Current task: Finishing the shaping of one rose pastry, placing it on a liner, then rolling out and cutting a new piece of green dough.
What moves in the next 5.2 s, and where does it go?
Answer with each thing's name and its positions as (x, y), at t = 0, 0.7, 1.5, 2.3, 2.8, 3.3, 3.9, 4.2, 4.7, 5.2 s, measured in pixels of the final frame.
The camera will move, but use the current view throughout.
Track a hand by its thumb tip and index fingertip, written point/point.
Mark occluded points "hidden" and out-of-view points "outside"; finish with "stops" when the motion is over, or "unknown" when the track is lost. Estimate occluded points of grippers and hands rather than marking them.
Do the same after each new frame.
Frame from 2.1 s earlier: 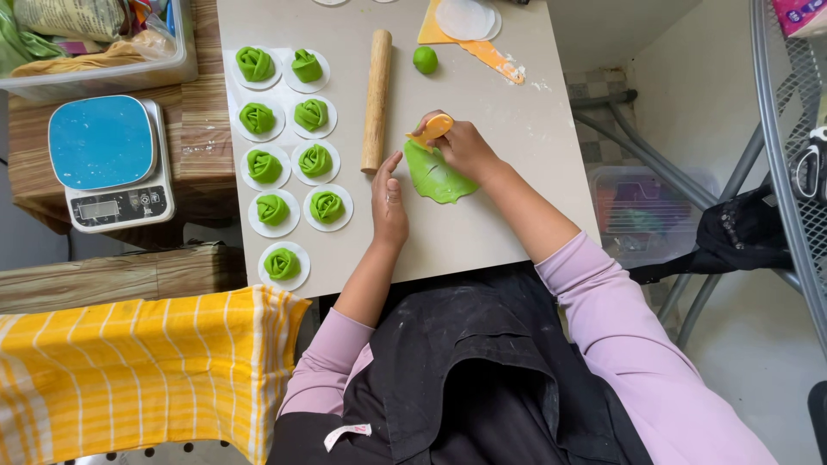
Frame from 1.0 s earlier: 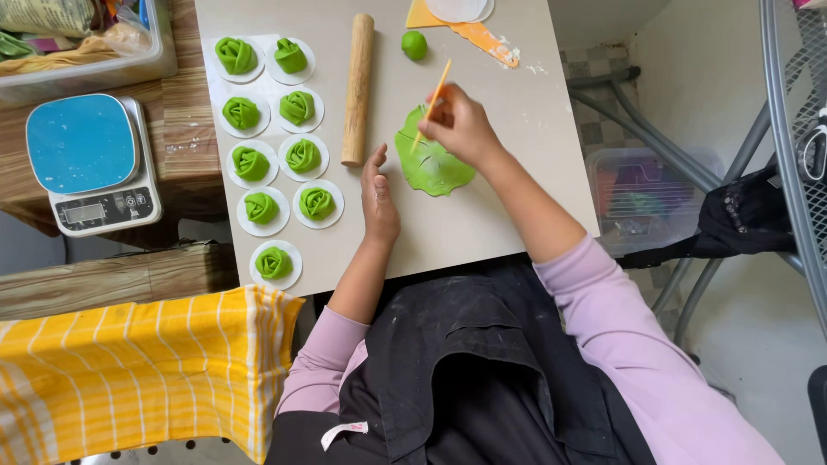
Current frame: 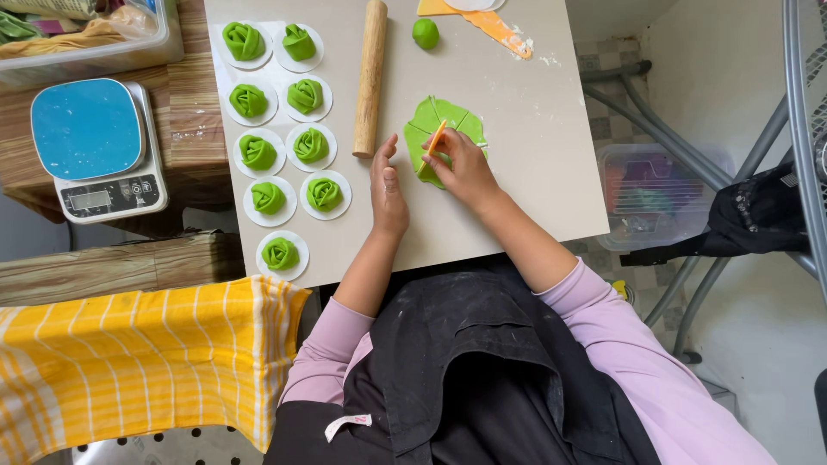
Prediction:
small orange plastic scraper: (433, 145) (421, 167) (490, 153) (468, 154) (474, 189) (527, 112) (521, 119) stops
flat green dough sheet: (442, 139) (442, 139) (442, 139) (442, 139) (442, 139) (442, 139) (442, 139) (444, 142) (459, 141) (461, 141)
left hand: (386, 170)/(394, 138) (383, 170)/(393, 136) (381, 177)/(398, 140) (383, 174)/(399, 138) (382, 177)/(396, 139) (407, 167)/(402, 142) (426, 171)/(413, 145) (427, 168)/(415, 142) (443, 141)/(433, 110) (447, 121)/(448, 115)
right hand: (424, 157)/(431, 142) (411, 174)/(417, 162) (483, 163)/(486, 146) (460, 167)/(461, 149) (465, 196)/(462, 188) (530, 131)/(535, 111) (460, 113)/(461, 100) (459, 111)/(465, 114) (455, 112)/(460, 114) (449, 121)/(458, 112)

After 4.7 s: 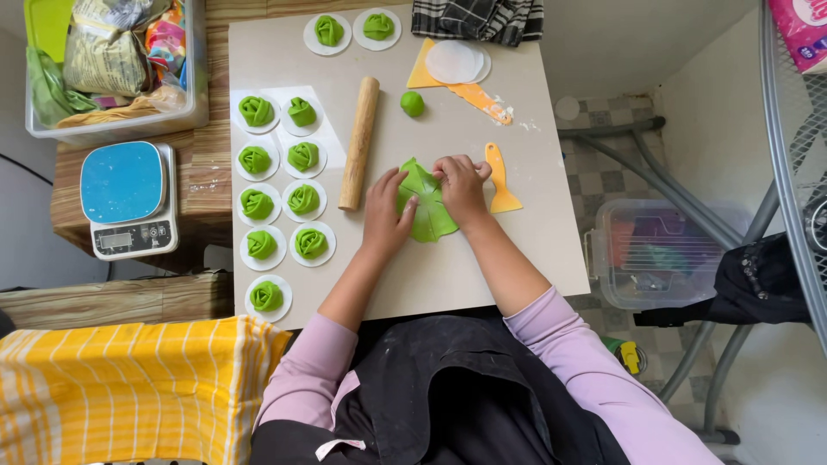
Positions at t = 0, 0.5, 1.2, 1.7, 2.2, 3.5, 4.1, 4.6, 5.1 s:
left hand: (415, 199)/(406, 171) (424, 180)/(424, 175) (423, 182)/(425, 175) (421, 188)/(420, 175) (416, 191)/(420, 180) (423, 185)/(419, 179) (416, 177)/(416, 180) (416, 176)/(416, 178) (414, 177)/(418, 169)

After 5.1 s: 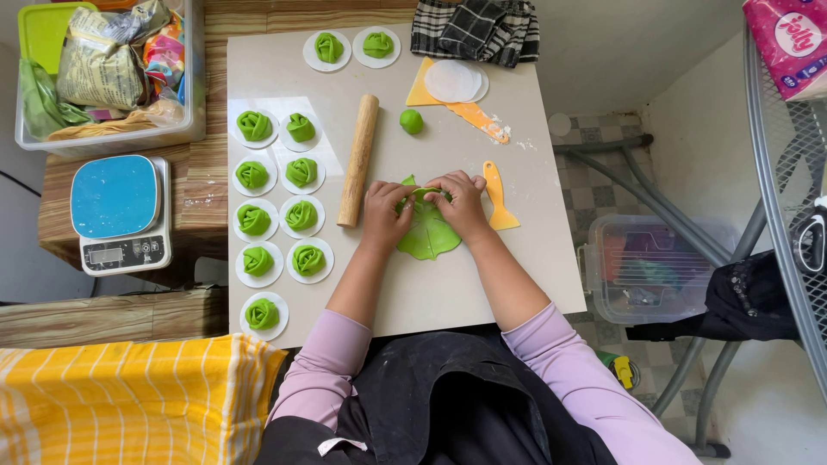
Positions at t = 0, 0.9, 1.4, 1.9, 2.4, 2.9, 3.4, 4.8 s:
left hand: (413, 197)/(418, 189) (414, 197)/(413, 189) (411, 206)/(409, 206) (416, 220)/(414, 214) (419, 224)/(417, 221) (417, 227)/(416, 220) (414, 227)/(413, 213) (415, 228)/(414, 226)

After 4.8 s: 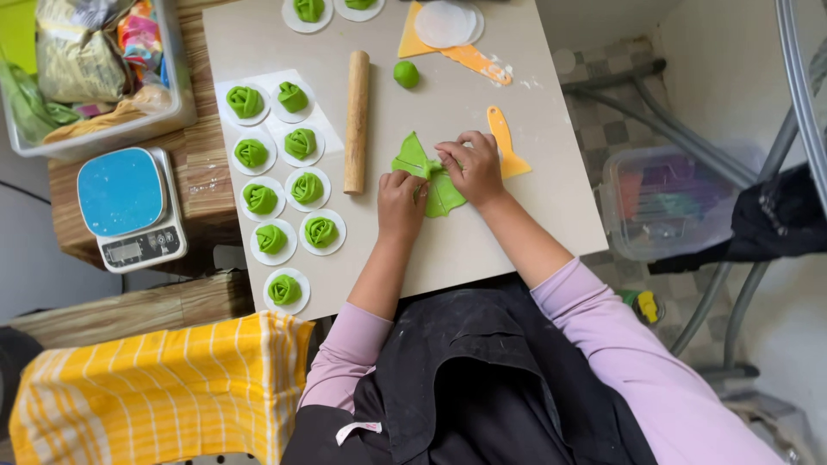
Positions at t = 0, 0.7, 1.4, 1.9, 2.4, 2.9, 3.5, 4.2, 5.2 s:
left hand: (424, 185)/(422, 184) (429, 191)/(424, 195) (449, 213)/(430, 192) (440, 209)/(432, 193) (441, 208)/(430, 194) (439, 209)/(428, 196) (461, 216)/(434, 194) (437, 195)/(434, 192) (419, 189)/(425, 186)
right hand: (440, 152)/(439, 148) (460, 164)/(456, 159) (471, 186)/(477, 184) (467, 181)/(474, 184) (468, 172)/(462, 170) (469, 180)/(460, 174) (455, 183)/(460, 177) (454, 172)/(461, 169) (448, 157)/(447, 156)

